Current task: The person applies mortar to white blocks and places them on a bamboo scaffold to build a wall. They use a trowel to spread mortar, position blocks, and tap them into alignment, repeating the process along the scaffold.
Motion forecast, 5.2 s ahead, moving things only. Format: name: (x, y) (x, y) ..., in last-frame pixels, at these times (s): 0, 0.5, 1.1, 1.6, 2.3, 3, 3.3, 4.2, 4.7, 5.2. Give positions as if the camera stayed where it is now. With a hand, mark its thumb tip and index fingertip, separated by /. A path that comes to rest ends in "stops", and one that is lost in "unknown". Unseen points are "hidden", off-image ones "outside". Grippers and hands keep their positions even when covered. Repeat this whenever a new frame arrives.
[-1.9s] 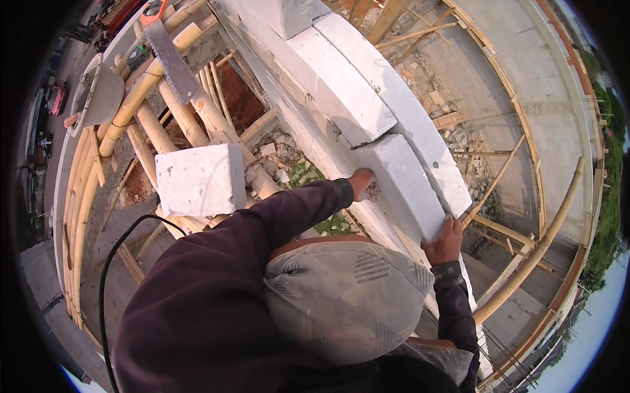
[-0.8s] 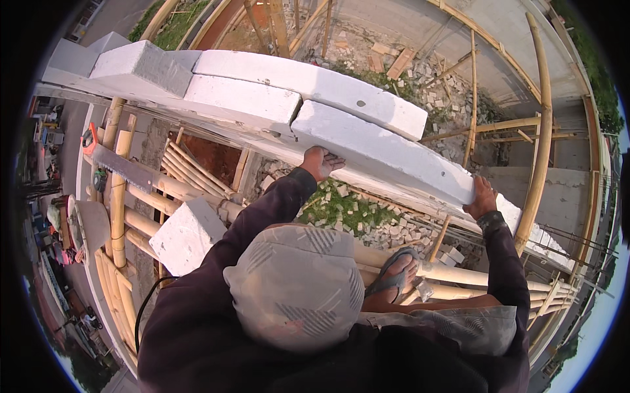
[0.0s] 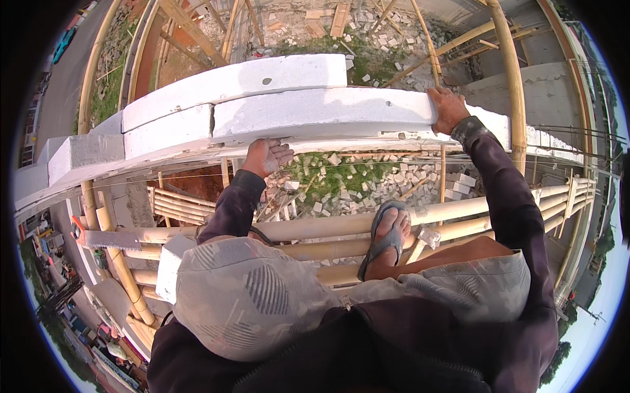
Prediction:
long white building block: (325, 111) (330, 110) (321, 115) (330, 110) (175, 210) stops
short white block offcut: (175, 267) (175, 267) (175, 267) (175, 267) (175, 267) (189, 280) (163, 314) (140, 287) (137, 311) (155, 318)
wooden-handled hatchet: hidden hidden hidden hidden hidden hidden hidden hidden (315, 30) (157, 242)
left hand: (275, 138)/(284, 141) (258, 127)/(252, 102) (238, 140)/(235, 115) (192, 161)/(190, 150) (145, 288)/(155, 286) (181, 292)/(180, 284) (157, 328)/(146, 328) (130, 293)/(117, 303) (132, 311)/(124, 323) (170, 305)/(166, 336)
right hand: (438, 127)/(429, 95) (436, 127)/(429, 97) (439, 128)/(433, 93) (449, 130)/(434, 86) (247, 72)/(237, 66) (187, 238)/(182, 224) (146, 159)/(142, 143) (436, 254)/(440, 251) (337, 64)/(329, 57) (162, 249)/(165, 246)

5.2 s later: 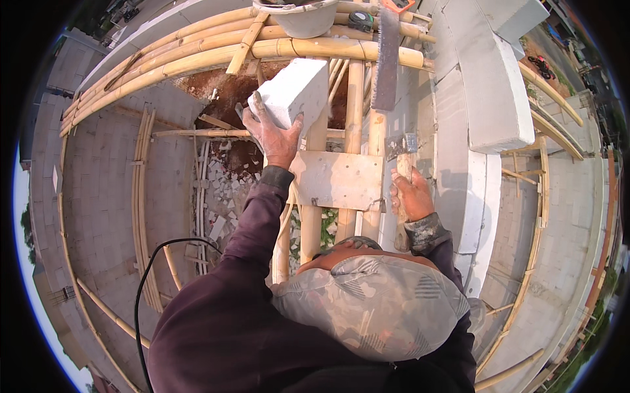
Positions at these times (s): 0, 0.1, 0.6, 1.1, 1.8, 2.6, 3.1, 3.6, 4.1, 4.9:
short white block offcut: (293, 96) (293, 99) (292, 83) (307, 81) (309, 88) (323, 170) (318, 167) (328, 168) (326, 171) (341, 188)
wooden-handled hatchet: (404, 172) (388, 174) (385, 175) (378, 172) (343, 121) (378, 174) (363, 178) (373, 171) (377, 206) (398, 200)
left hand: (299, 119)/(255, 95) (300, 131)/(256, 107) (306, 117)/(268, 99) (326, 120)/(286, 97) (293, 74)/(300, 79) (306, 155)/(284, 153) (313, 162)/(288, 148) (320, 157)/(299, 154) (305, 166)/(295, 160) (406, 155)/(389, 159)
right hand: (396, 177)/(393, 176) (381, 180)/(379, 180) (379, 190)/(379, 186) (373, 186)/(371, 184) (335, 127)/(336, 118) (374, 187)/(374, 180) (357, 189)/(356, 183) (372, 185)/(371, 179) (374, 229)/(382, 220) (394, 227)/(405, 206)

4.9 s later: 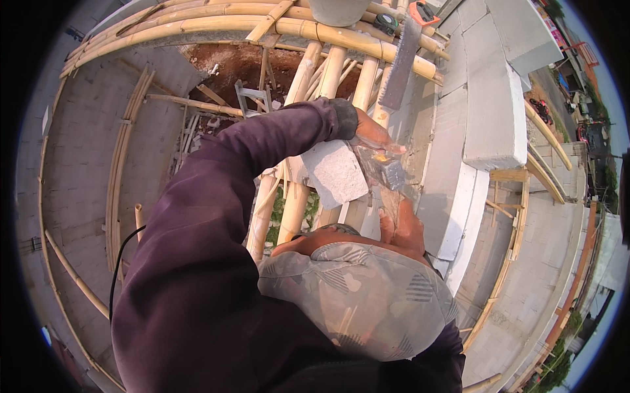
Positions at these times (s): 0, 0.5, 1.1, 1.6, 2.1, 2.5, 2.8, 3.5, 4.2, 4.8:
short white block offcut: (335, 172) (334, 175) (333, 175) (316, 161) (316, 161) (316, 161) (316, 161) (316, 161) hidden hidden
wooden-handled hatchet: (391, 192) (384, 200) (411, 207) (377, 154) (371, 149) (369, 146) (369, 146) hidden hidden hidden
small white block chip: hidden hidden (363, 166) (364, 113) (370, 115) (398, 150) (409, 186) (474, 290) outside outside
mortar bucket: (339, 10) (339, 10) (339, 10) (339, 10) (339, 10) outside outside (448, 145) outside outside
left hand: (406, 150)/(386, 153) (406, 158)/(381, 181) (389, 172)/(379, 186) (375, 112)/(380, 120) (369, 119)/(378, 107) outside outside (419, 79)/(430, 70) (425, 379)/(426, 374) outside/(310, 391)
right hand: (386, 215)/(399, 196) (378, 220)/(391, 205) (397, 222)/(408, 212) (377, 166)/(385, 155) (382, 122)/(384, 113) (395, 158)/(398, 156) (405, 196)/(410, 195) (468, 295)/(473, 293) outside outside

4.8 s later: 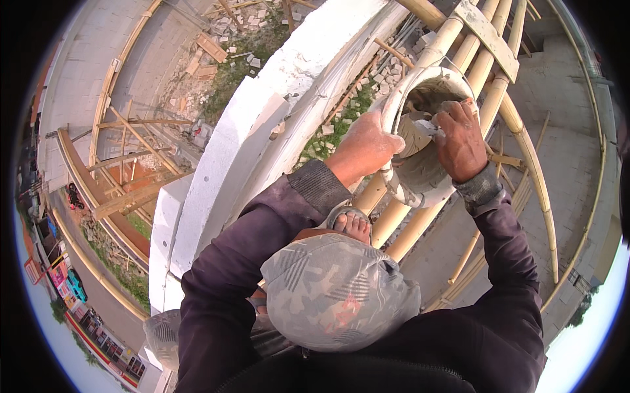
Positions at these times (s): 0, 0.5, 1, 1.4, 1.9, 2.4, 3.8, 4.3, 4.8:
small white block chip: (427, 129) (452, 163) (504, 191) (477, 161) (511, 155) hidden (403, 131) (408, 123) hidden
mortar bucket: (430, 136) (435, 141) (437, 146) stops
orange-handled trowel: (425, 123) (439, 144) (488, 155) (475, 122) (445, 87) (398, 51) (391, 48) (398, 51) (403, 51)
left hand: (392, 141)/(388, 125) (416, 126)/(395, 120) (440, 161)/(440, 153) (455, 211)/(458, 170) (447, 153)/(454, 138) (406, 104)/(389, 89) stops
right hand: (445, 137)/(441, 121) (465, 157)/(459, 153) (496, 204)/(498, 185) (469, 173)/(474, 151) (510, 167)/(507, 146) (428, 123)/(427, 119) (415, 133)/(412, 128) stops

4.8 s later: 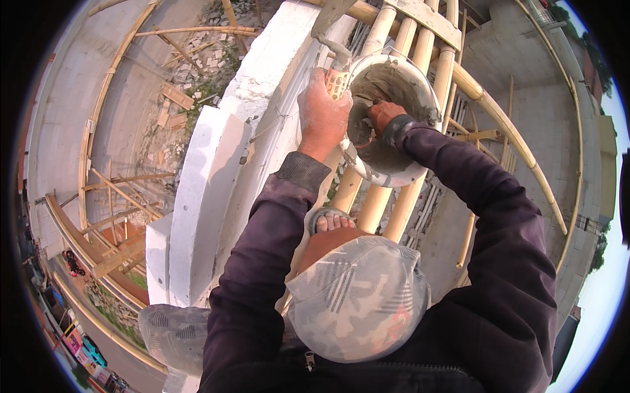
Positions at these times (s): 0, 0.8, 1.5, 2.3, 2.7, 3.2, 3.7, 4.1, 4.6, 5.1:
small white block chip: hidden hidden (363, 152) (360, 107) (381, 113) (415, 124) (424, 59) (266, 100) (268, 211) (270, 247)
orange-handled trowel: (334, 45) (336, 49) (330, 44) (330, 43) (329, 44) (347, 44) (187, 173) (141, 239) hidden hidden
left hand: (347, 92)/(333, 81) (348, 93)/(335, 82) (346, 92)/(331, 81) (344, 92)/(331, 80) (343, 92)/(332, 81) (339, 108)/(322, 90) (347, 135)/(333, 130) (158, 248)/(155, 244) (203, 212)/(186, 201) (207, 245)/(201, 238)
right hand: (376, 120)/(374, 117) (379, 124)/(378, 121) (376, 158)/(368, 151) (368, 120)/(370, 114) (356, 140)/(359, 131) (427, 132)/(417, 128) (435, 63)/(430, 65) (270, 94)/(276, 96) (266, 205)/(269, 198) (270, 241)/(273, 237)

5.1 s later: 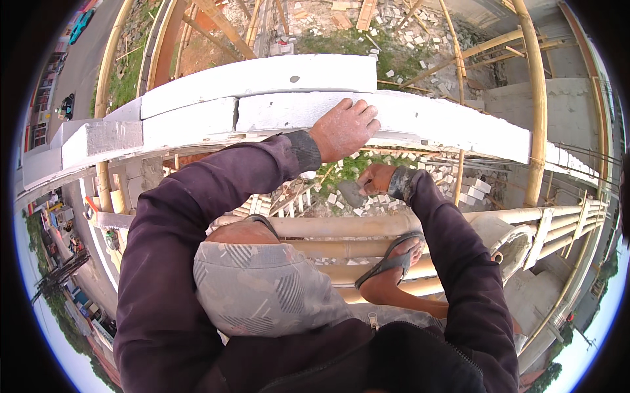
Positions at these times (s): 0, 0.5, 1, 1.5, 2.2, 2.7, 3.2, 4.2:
long white building block: (359, 111) (359, 111) (359, 111) (356, 107) (367, 124) (350, 123) (341, 102) (355, 98)
small white block chip: (351, 194) (346, 203) (338, 201) (340, 200) (335, 196) (332, 193) (309, 155) (288, 127)
left hand: (361, 135)/(367, 127) (311, 140)/(320, 122) (386, 113)/(397, 91) (391, 115)/(393, 97) (391, 132)/(398, 112) (337, 126)/(372, 102) (382, 118)/(395, 102) (394, 112)/(395, 98)
right hand: (362, 193)/(362, 193) (354, 202)/(351, 199) (346, 202)/(348, 202) (345, 200)/(348, 200) (344, 197)/(343, 193) (341, 194)/(346, 194) (313, 161)/(314, 162) (290, 136)/(294, 137)

